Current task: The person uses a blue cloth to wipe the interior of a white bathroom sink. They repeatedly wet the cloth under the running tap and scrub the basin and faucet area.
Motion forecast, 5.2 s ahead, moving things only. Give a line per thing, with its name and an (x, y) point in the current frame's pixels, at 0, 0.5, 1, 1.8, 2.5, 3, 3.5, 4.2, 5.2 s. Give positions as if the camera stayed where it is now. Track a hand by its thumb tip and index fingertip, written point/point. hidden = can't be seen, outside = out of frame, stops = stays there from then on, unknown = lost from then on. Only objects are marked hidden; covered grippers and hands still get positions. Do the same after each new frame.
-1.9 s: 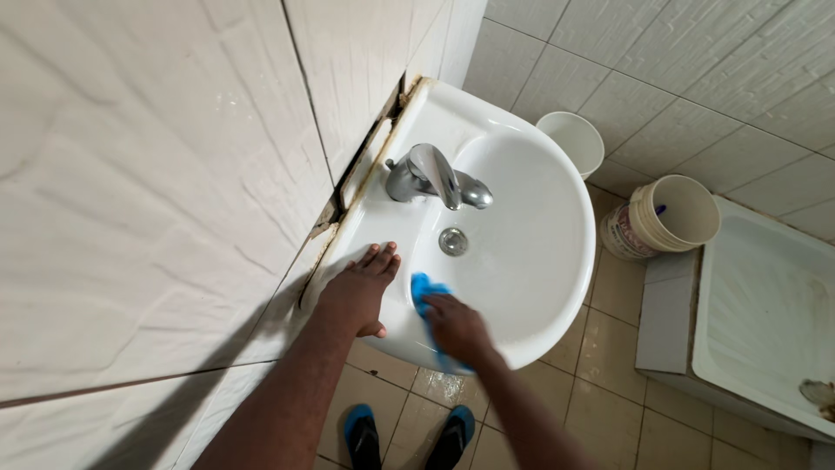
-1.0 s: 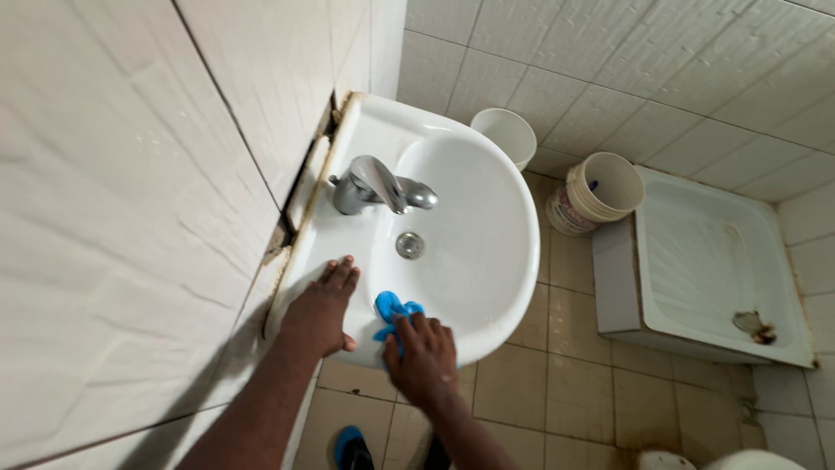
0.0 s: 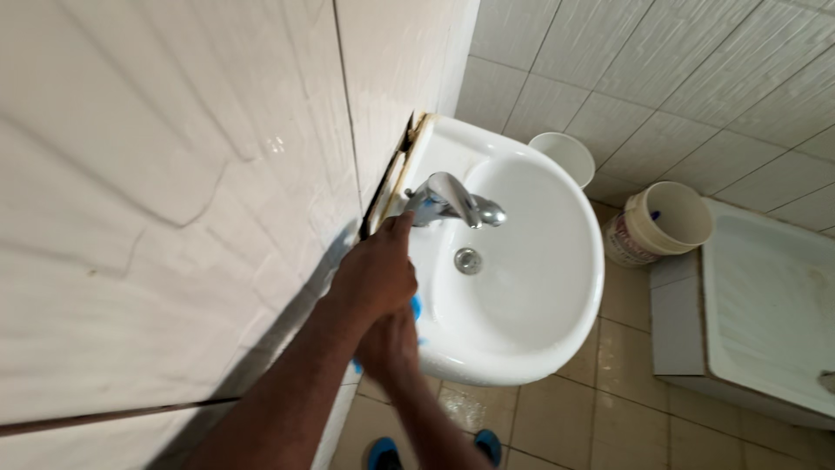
blue cloth: (415, 309) (397, 239) (524, 310) (501, 295) (540, 263) (490, 287) (448, 267) (448, 272) (508, 240)
left hand: (405, 267)/(404, 212) (404, 272)/(400, 231) (398, 325)/(397, 263) (393, 330)/(396, 256) (404, 333)/(407, 254) (400, 331)/(402, 255) (404, 333)/(405, 260) (409, 329)/(410, 254) (409, 326)/(413, 254)
right hand: (353, 315)/(363, 285) (351, 292)/(369, 251) (523, 324)/(522, 312) (508, 313)/(510, 296) (535, 304)/(536, 269) (508, 320)/(487, 294) (445, 304)/(441, 289) (444, 304)/(442, 282) (519, 256)/(498, 232)

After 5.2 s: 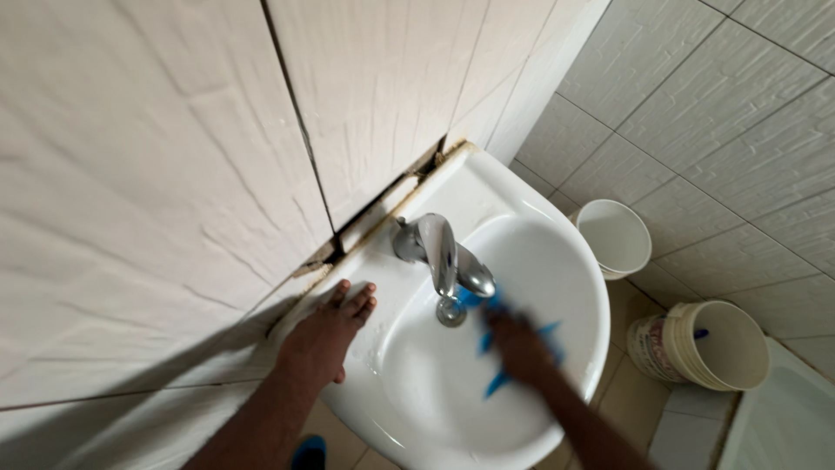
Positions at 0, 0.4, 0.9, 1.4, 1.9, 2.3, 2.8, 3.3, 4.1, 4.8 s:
blue cloth: (493, 320) (452, 314) (515, 339) (392, 408) (356, 368) (490, 411) (509, 427) (467, 434) (551, 339) (562, 288)
left hand: (330, 379)/(371, 300) (330, 372)/(370, 297) (317, 377)/(355, 298) (306, 367)/(345, 291) (295, 353)/(337, 281) (295, 352)/(339, 280) (292, 356)/(338, 283) (291, 350)/(340, 280) (501, 314)/(507, 304) (450, 256)/(439, 245)
right hand: (498, 343)/(485, 306) (449, 316)/(448, 288) (504, 378)/(504, 350) (383, 425)/(393, 410) (319, 391)/(331, 371) (452, 429)/(494, 416) (466, 420)/(516, 411) (434, 426)/(454, 414) (528, 357)/(535, 338) (549, 318)/(584, 286)

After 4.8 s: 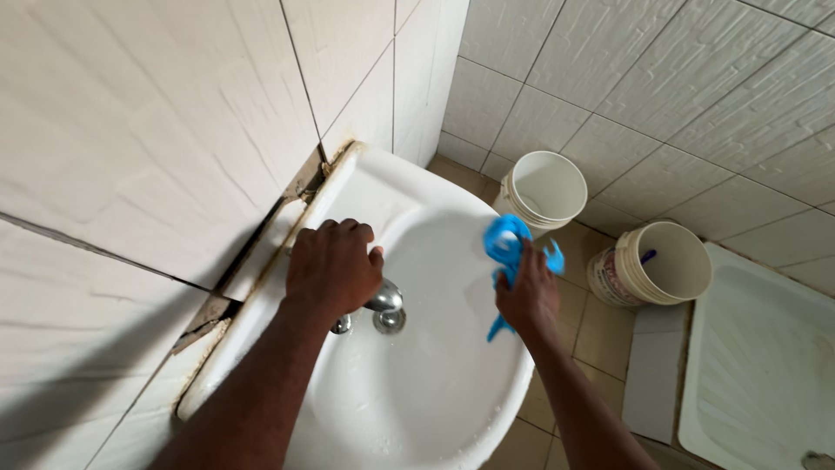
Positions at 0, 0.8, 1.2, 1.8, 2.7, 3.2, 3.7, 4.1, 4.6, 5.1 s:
blue cloth: (510, 248) (443, 170) (378, 186) (429, 171) (494, 242) (341, 362) (385, 402) (375, 399) (456, 394) (450, 329)
chrome faucet lever: (339, 317) (339, 317) (339, 317) (339, 317) (339, 317) (339, 317) (339, 317) (338, 291) (370, 243) (356, 249)
left hand: (380, 257)/(367, 247) (394, 263)/(374, 244) (395, 251)/(368, 214) (393, 246)/(371, 243) (378, 242)/(359, 251) (355, 213)/(350, 227) (316, 302)/(306, 263) (346, 312)/(355, 267) (374, 258)/(361, 243) (338, 304)/(304, 247)
right hand: (505, 281)/(530, 240) (428, 190)/(437, 158) (370, 217)/(358, 183) (412, 188)/(408, 161) (486, 275)/(473, 249) (328, 401)/(326, 380) (406, 402)/(402, 397) (397, 406)/(393, 402) (472, 391)/(465, 372) (469, 330)/(463, 309)

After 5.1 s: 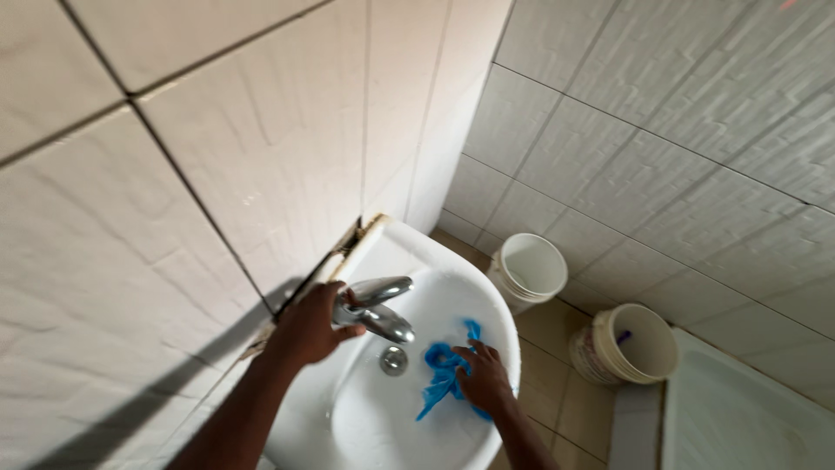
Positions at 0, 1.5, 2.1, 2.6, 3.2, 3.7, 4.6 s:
blue cloth: (446, 372) (426, 434) (390, 279) (407, 289) (466, 279) (399, 296) (432, 326)
left hand: (364, 330)/(341, 284) (333, 395)/(340, 362) (315, 403)/(323, 386) (316, 393)/(324, 379) (334, 393)/(333, 379) (329, 397)/(332, 382) (315, 314)/(332, 320)
right hand: (462, 374)/(458, 356) (408, 437)/(420, 425) (394, 264)/(410, 261) (379, 276)/(391, 280) (467, 257)/(476, 259) (339, 315)/(344, 289) (429, 324)/(457, 298)

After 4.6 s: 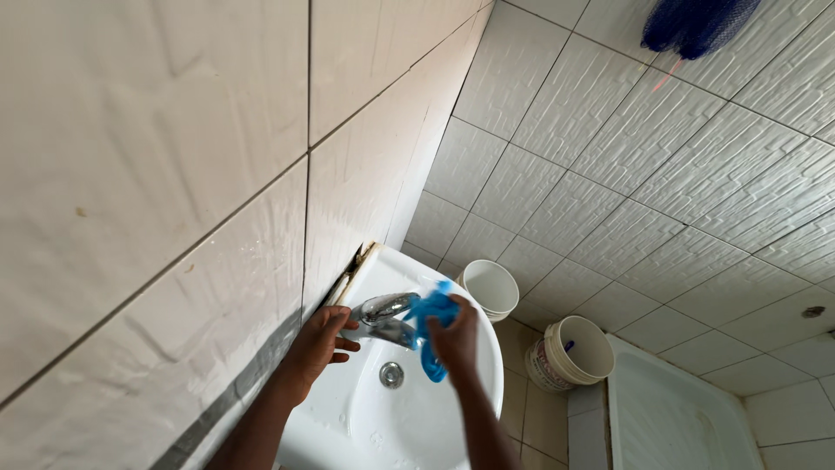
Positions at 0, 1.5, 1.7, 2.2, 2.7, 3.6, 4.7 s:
blue cloth: (433, 320) (378, 313) (402, 317) (387, 332) (397, 341) (390, 427) (460, 326)
left hand: (345, 311)/(352, 319) (314, 316)/(334, 328) (310, 316)/(329, 330) (326, 321)/(339, 333) (329, 325)/(343, 337) (360, 368)/(361, 371) (329, 355)/(349, 369)
right hand: (431, 318)/(451, 295) (387, 313)/(385, 302) (406, 320)/(406, 309) (390, 339)/(387, 330) (382, 372)/(377, 359) (374, 461)/(386, 444) (449, 340)/(458, 322)

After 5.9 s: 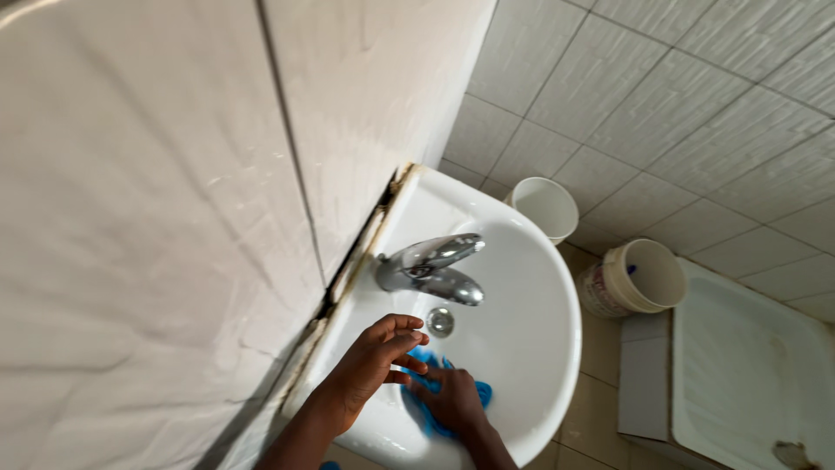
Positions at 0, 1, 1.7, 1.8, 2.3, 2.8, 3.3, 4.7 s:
blue cloth: (428, 385) (410, 428) (420, 451) (389, 451) (377, 443) (489, 419) (481, 417) (490, 260)
left hand: (416, 335)/(422, 329) (429, 374)/(430, 357) (411, 382)/(406, 363) (401, 372)/(396, 352) (382, 354)/(385, 333) (425, 369)/(422, 349) (460, 366)/(454, 348) (493, 353)/(501, 359)
right hand: (421, 389)/(429, 383) (404, 439)/(416, 433) (393, 441)/(404, 426) (358, 444)/(368, 415) (306, 424)/(316, 395) (489, 416)/(502, 399) (475, 417)/(544, 421) (495, 264)/(472, 237)

